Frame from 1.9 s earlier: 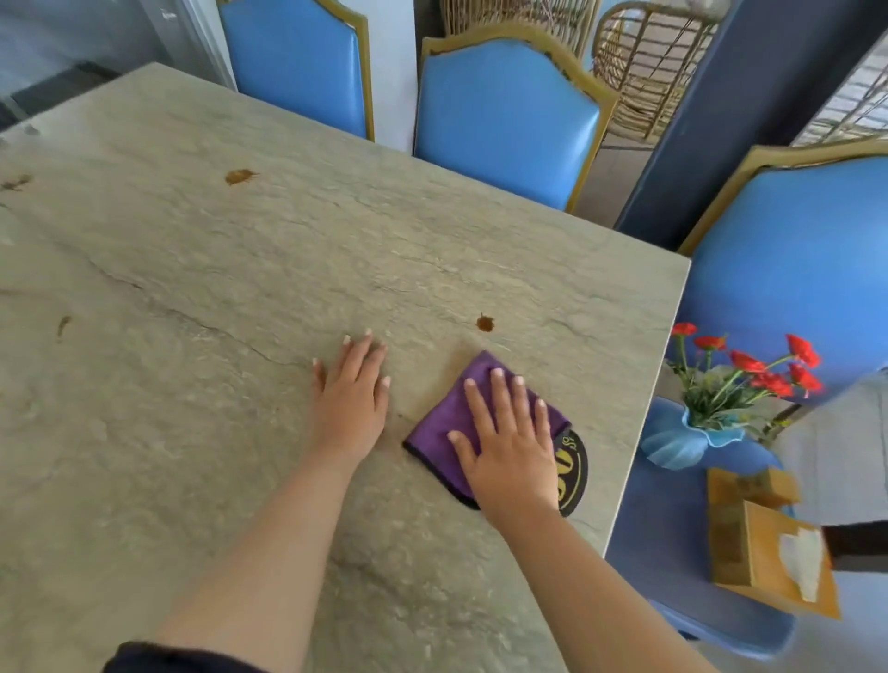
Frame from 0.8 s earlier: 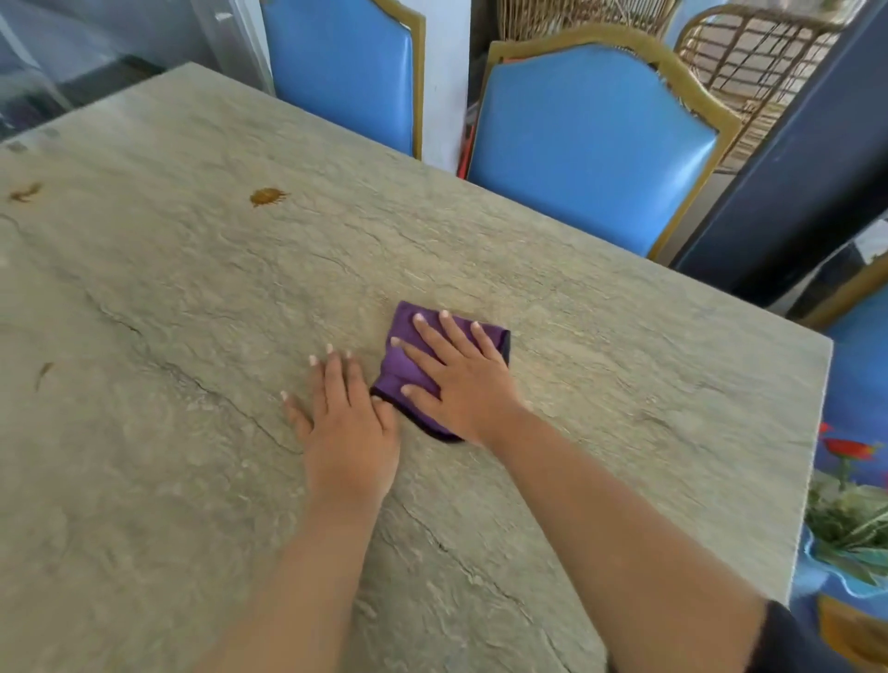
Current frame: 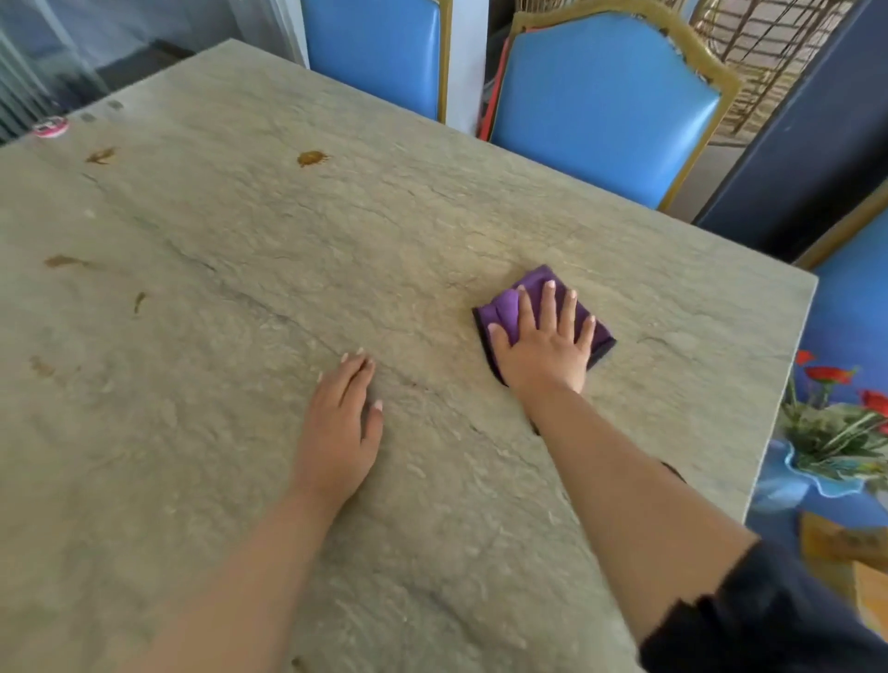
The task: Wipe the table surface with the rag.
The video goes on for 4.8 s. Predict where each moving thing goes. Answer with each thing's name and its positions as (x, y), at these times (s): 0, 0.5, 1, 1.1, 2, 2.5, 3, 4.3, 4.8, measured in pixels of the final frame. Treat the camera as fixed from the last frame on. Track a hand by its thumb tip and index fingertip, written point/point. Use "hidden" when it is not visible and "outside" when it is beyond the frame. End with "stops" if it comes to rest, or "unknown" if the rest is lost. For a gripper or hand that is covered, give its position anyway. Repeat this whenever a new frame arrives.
purple rag with black trim: (541, 329) (547, 414) (522, 506) (529, 484) (415, 475) (316, 538) outside (542, 534) (545, 511)
left hand: (376, 400)/(370, 364) (362, 446)/(362, 400) (371, 507)/(387, 445) (367, 511)/(386, 445) (454, 516)/(454, 436) (359, 571)/(361, 487) outside (556, 582)/(604, 533) (564, 553)/(605, 508)
right hand: (493, 324)/(524, 289) (498, 412)/(536, 367) (473, 511)/(513, 450) (473, 465)/(525, 425) (518, 649)/(555, 593) (516, 648)/(553, 593) outside (660, 641)/(714, 588) (665, 647)/(714, 597)

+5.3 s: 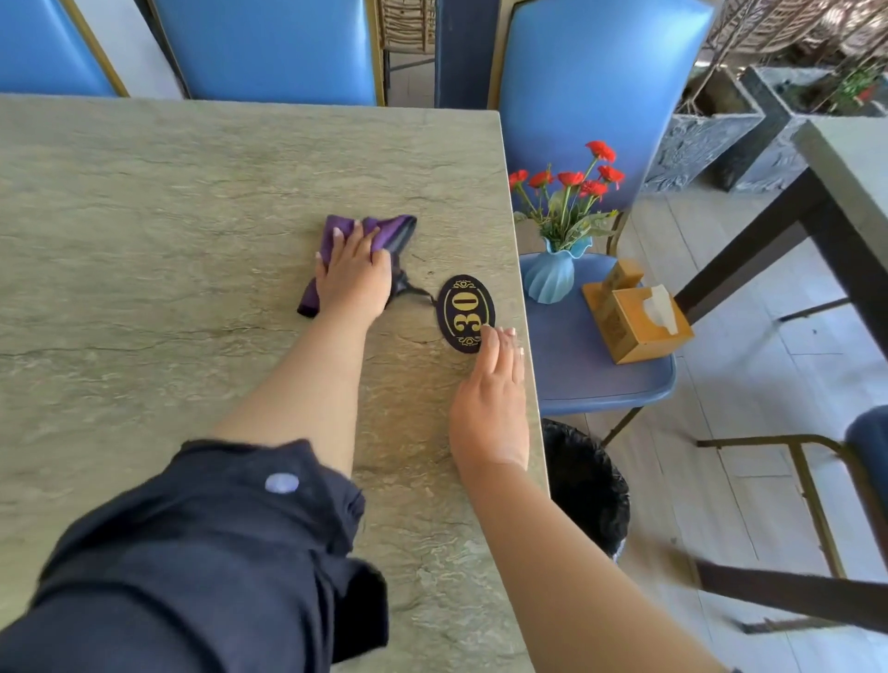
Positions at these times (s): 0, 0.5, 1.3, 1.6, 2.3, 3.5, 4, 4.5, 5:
purple rag with black trim: (355, 265) (367, 390) (276, 623) (224, 516) (175, 578) (177, 506) outside outside (75, 298)
left hand: (372, 252)/(370, 226) (392, 405)/(414, 362) (288, 666)/(338, 599) (271, 531)/(286, 468) (213, 630)/(258, 536) outside outside outside outside
right hand: (487, 378)/(496, 323) (492, 382)/(495, 327) (486, 562)/(483, 474) (432, 601)/(436, 521) (337, 634)/(357, 560) (123, 520)/(159, 448) outside outside (8, 296)/(56, 255)

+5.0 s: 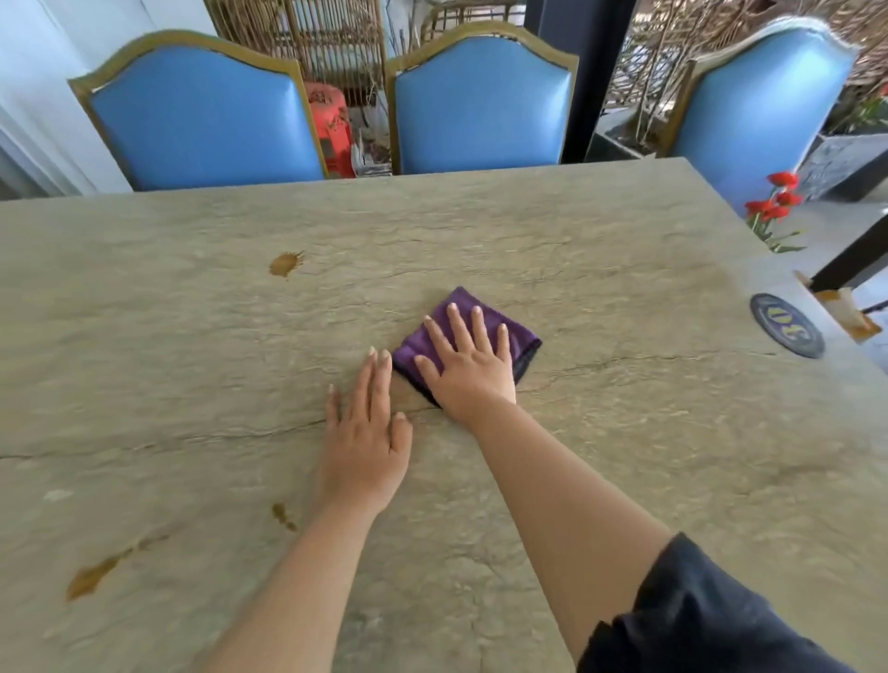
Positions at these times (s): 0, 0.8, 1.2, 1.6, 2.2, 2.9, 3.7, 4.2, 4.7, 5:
purple rag with black trim: (465, 350) (373, 623) (312, 512) (339, 510) (323, 419) (211, 429) (254, 267) (188, 292) (101, 334) (91, 391)
left hand: (395, 412)/(382, 355) (223, 578)/(226, 506) (221, 564)/(221, 493) (142, 493)/(152, 438) (142, 446)/(172, 389) (233, 453)/(268, 397) (272, 260)/(285, 237) (207, 291)/(222, 261) (121, 339)/(142, 302) (113, 397)/(136, 353)
right hand: (419, 353)/(430, 314) (322, 653)/(328, 562) (251, 519)/(269, 460) (289, 504)/(315, 449) (277, 401)/(316, 366) (287, 440)/(312, 397) (309, 362)/(338, 323) (233, 384)/(260, 336) (178, 403)/(208, 362) (163, 424)/(186, 382)

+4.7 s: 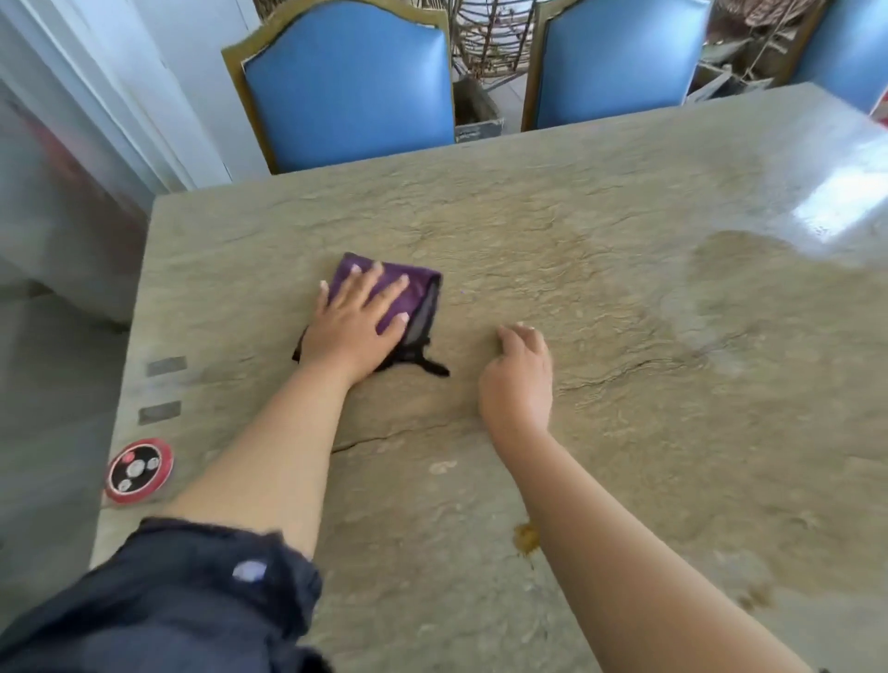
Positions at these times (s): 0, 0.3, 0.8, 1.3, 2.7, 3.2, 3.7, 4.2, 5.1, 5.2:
purple rag with black trim: (372, 312) (408, 366) (407, 394) (397, 307) (287, 537) (287, 587) outside outside outside outside
left hand: (401, 313)/(401, 275) (441, 367)/(441, 322) (280, 445)/(276, 399) (256, 466)/(219, 419) (206, 640)/(179, 572) (193, 647)/(167, 570) outside outside outside outside
right hand: (511, 363)/(509, 322) (514, 384)/(502, 343) (419, 403)/(429, 354) (331, 307)/(374, 270) (246, 615)/(222, 542) (249, 668)/(213, 599) outside outside (462, 667)/(433, 598) (462, 671)/(433, 601)

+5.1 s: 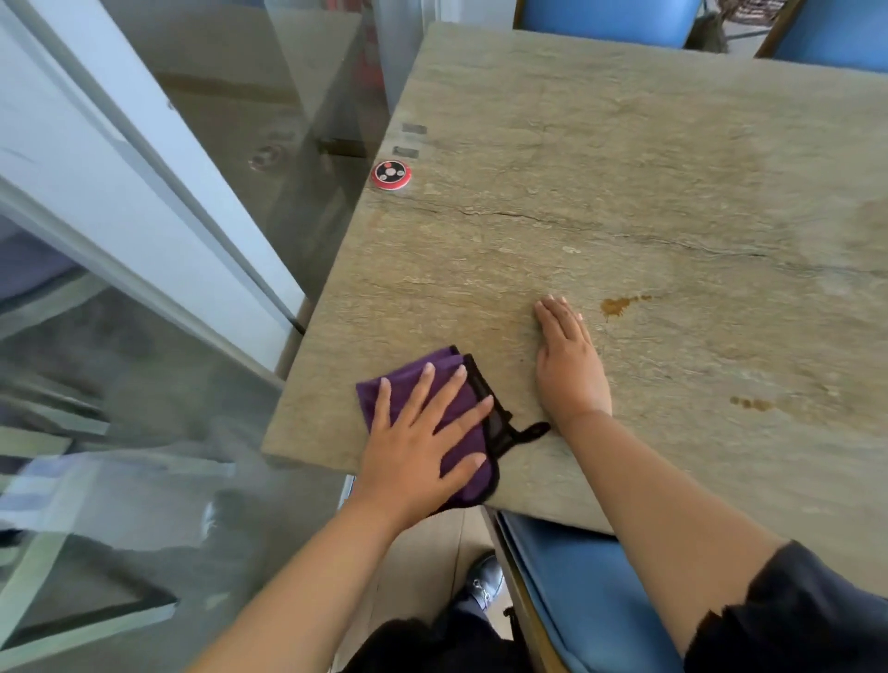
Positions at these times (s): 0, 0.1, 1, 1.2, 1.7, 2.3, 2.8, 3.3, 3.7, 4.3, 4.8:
purple rag with black trim: (434, 429) (401, 410) (399, 427) (456, 459) (565, 433) (585, 382) (639, 270) (659, 396) (593, 372) (524, 389) (554, 438)
left hand: (480, 455)/(486, 399) (449, 420)/(449, 365) (442, 423)/(425, 401) (511, 467)/(490, 418) (604, 454)/(619, 402) (564, 349)/(563, 301) (551, 327)/(529, 288) (545, 331)/(527, 292) (509, 341)/(486, 308) (451, 395)/(428, 340) (475, 394)/(459, 352)
right hand: (546, 335)/(542, 300) (545, 336)/(541, 301) (556, 338)/(545, 296) (556, 339)/(545, 300) (673, 374)/(647, 339) (646, 365)/(621, 337) (610, 269)/(617, 230) (638, 417)/(622, 360) (549, 407)/(547, 359) (501, 417)/(461, 376) (522, 472)/(486, 438)

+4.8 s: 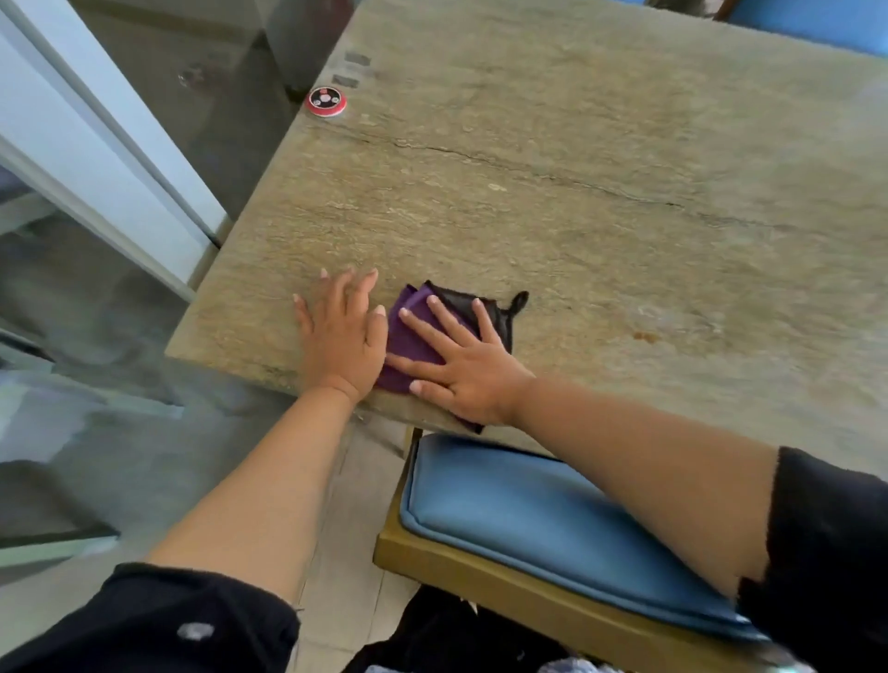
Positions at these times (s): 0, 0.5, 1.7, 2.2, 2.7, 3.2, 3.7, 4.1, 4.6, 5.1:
purple rag with black trim: (447, 352) (531, 359) (638, 292) (616, 310) (583, 380) (780, 435) (768, 307) (730, 413) (867, 447) outside
left hand: (374, 307)/(369, 272) (454, 325)/(453, 291) (684, 325)/(686, 281) (641, 346)/(660, 307) (577, 426)/(622, 404) (780, 492)/(835, 470) (801, 349)/(810, 308) (713, 453)/(761, 434) (882, 512)/outside outside
right hand: (413, 381)/(383, 350) (506, 389)/(478, 351) (785, 360)/(798, 334) (788, 360)/(797, 334) (827, 403)/(807, 375) outside outside outside outside outside

